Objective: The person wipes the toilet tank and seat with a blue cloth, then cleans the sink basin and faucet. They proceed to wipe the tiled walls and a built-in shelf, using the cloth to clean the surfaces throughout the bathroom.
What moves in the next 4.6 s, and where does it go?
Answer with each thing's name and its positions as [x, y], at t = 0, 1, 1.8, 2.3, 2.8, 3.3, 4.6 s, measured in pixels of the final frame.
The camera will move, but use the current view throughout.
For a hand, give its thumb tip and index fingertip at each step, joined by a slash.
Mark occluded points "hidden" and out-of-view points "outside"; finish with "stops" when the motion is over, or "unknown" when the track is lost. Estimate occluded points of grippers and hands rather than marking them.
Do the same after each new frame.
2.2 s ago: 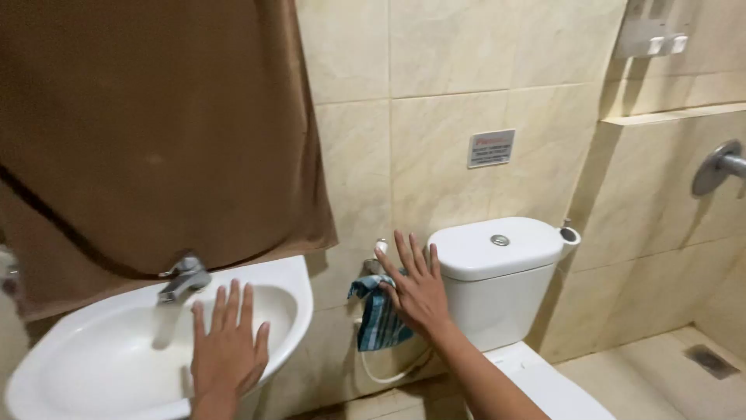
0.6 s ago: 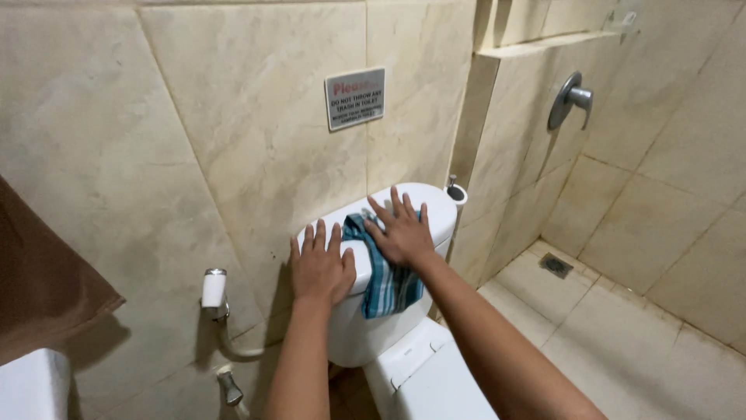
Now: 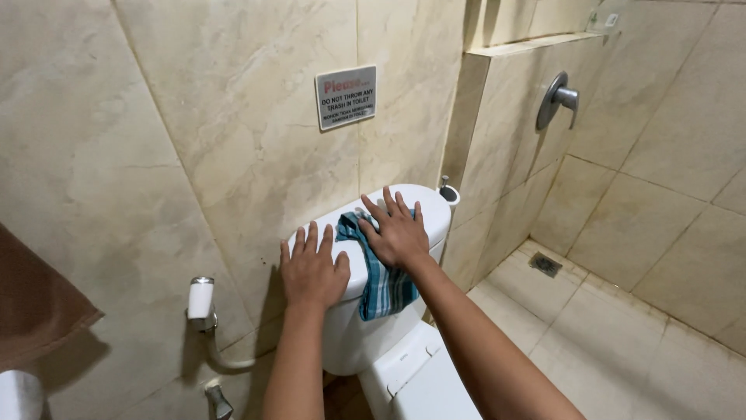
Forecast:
blue plaid cloth: [382, 268] [396, 266] [394, 265] [406, 243] [409, 250] [411, 216] [399, 201]
left hand: [342, 254]/[326, 226] [347, 249]/[333, 222] [347, 248]/[335, 221] [350, 251]/[336, 223] [349, 250]/[333, 221] [355, 221]/[337, 192] [363, 206]/[343, 175]
right hand: [360, 223]/[365, 195] [377, 231]/[369, 208] [376, 227]/[368, 208] [385, 206]/[384, 189] [396, 212]/[394, 194] [392, 185]/[380, 168] [377, 167]/[371, 149]

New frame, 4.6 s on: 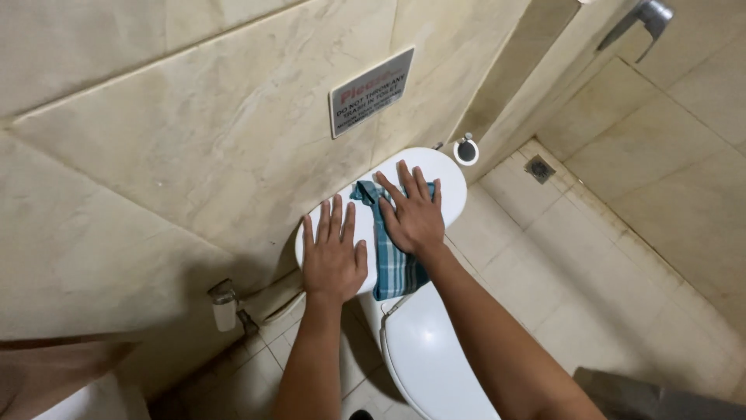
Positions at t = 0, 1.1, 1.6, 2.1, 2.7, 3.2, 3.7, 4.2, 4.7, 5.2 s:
blue plaid cloth: [395, 239] [412, 236] [363, 265] [357, 261] [341, 267] [362, 256] [360, 257] [379, 253] [384, 245] [404, 245]
left hand: [363, 241]/[349, 203] [374, 240]/[335, 199] [385, 274]/[376, 229] [350, 245]/[354, 216] [332, 251]/[334, 227] [381, 236]/[355, 201] [383, 238]/[357, 202] [388, 233]/[371, 203] [390, 226]/[385, 194] [408, 235]/[404, 205]
right hand: [382, 201]/[379, 173] [407, 192]/[411, 168] [394, 230]/[405, 177] [389, 213]/[395, 181] [393, 204]/[396, 175] [394, 205]/[396, 175] [395, 208]/[396, 176] [412, 217]/[402, 184] [416, 210]/[406, 177] [417, 205]/[407, 175]

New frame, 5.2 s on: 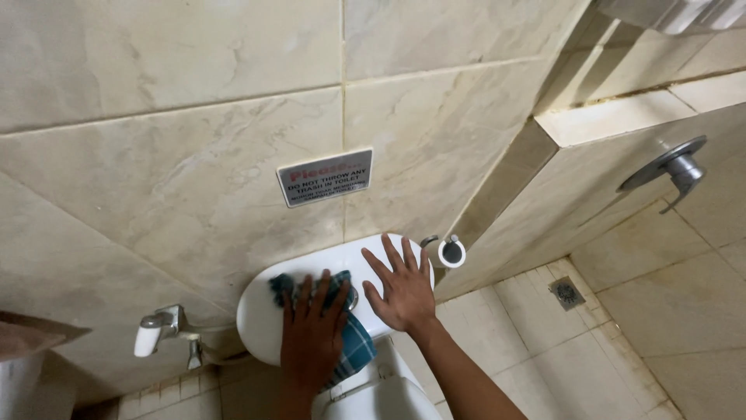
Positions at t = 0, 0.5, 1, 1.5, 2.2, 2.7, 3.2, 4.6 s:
blue plaid cloth: [332, 327] [319, 331] [292, 327] [291, 327] [324, 316] [328, 321] [299, 322] [347, 314]
left hand: [342, 315]/[346, 281] [334, 331]/[328, 292] [299, 302]/[290, 267] [298, 299]/[293, 266] [336, 315]/[333, 277] [336, 315]/[333, 283] [307, 324]/[313, 283] [357, 288]/[364, 264]
right hand: [365, 284]/[366, 249] [365, 284]/[365, 250] [367, 285]/[368, 250] [366, 285]/[367, 251] [377, 285]/[379, 250] [383, 283]/[385, 244] [383, 284]/[381, 248] [377, 288]/[379, 256]

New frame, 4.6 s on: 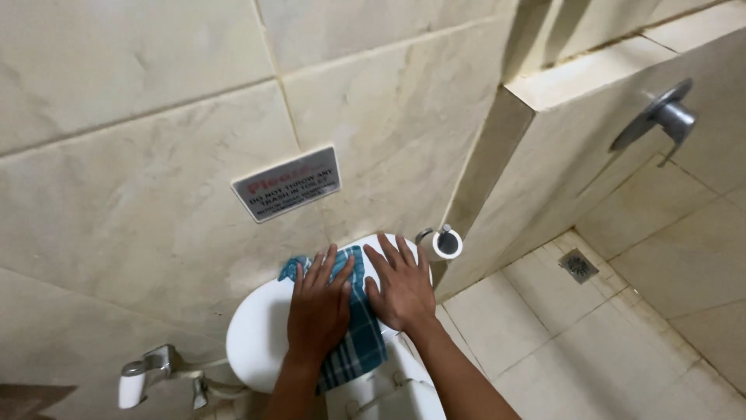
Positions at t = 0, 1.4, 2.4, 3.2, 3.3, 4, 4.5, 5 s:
blue plaid cloth: [342, 317] [286, 369] [286, 375] [287, 379] [289, 383] outside outside [394, 413]
left hand: [348, 287]/[353, 260] [299, 352]/[297, 316] [299, 355]/[294, 320] [298, 358]/[302, 328] [301, 361]/[305, 332] outside outside/[410, 412] outside/[409, 392]
right hand: [372, 284]/[369, 249] [358, 304]/[364, 271] [358, 308]/[361, 277] [356, 339]/[352, 306] [356, 343]/[354, 310] outside/[415, 409] outside outside/[429, 415]

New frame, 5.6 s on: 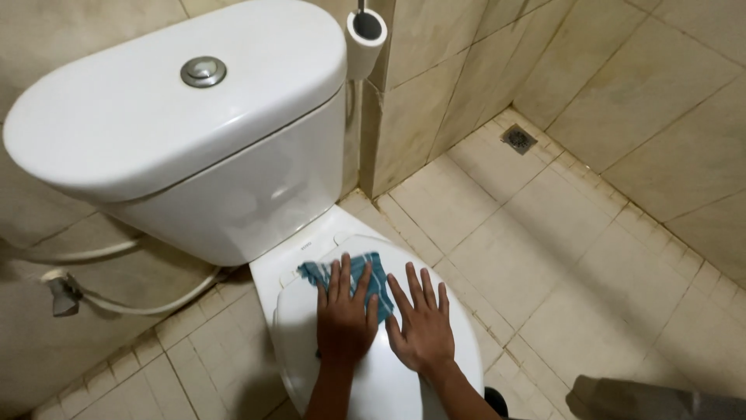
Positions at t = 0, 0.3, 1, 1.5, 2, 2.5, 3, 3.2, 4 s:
blue plaid cloth: [350, 287] [351, 287] [354, 277] [357, 277] [348, 262] [355, 272] [330, 272] [362, 333] [330, 291]
left hand: [372, 295]/[366, 263] [372, 293]/[368, 262] [376, 282]/[371, 252] [378, 285]/[374, 256] [369, 265]/[364, 236] [376, 280]/[371, 248] [349, 279]/[341, 248] [377, 360]/[381, 321] [350, 299]/[350, 266]

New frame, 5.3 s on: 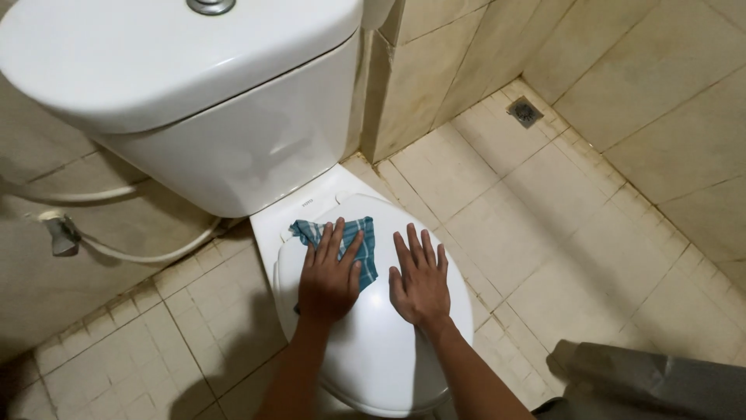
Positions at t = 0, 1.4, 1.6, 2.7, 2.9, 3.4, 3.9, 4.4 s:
blue plaid cloth: [336, 252] [342, 253] [345, 253] [347, 235] [360, 273] [331, 244] [332, 232] [364, 259]
left hand: [356, 260]/[358, 230] [360, 262]/[358, 233] [363, 263]/[365, 233] [366, 243]/[358, 212] [382, 290]/[380, 253] [349, 252]/[341, 223] [349, 241]/[351, 214] [382, 277]/[387, 245]

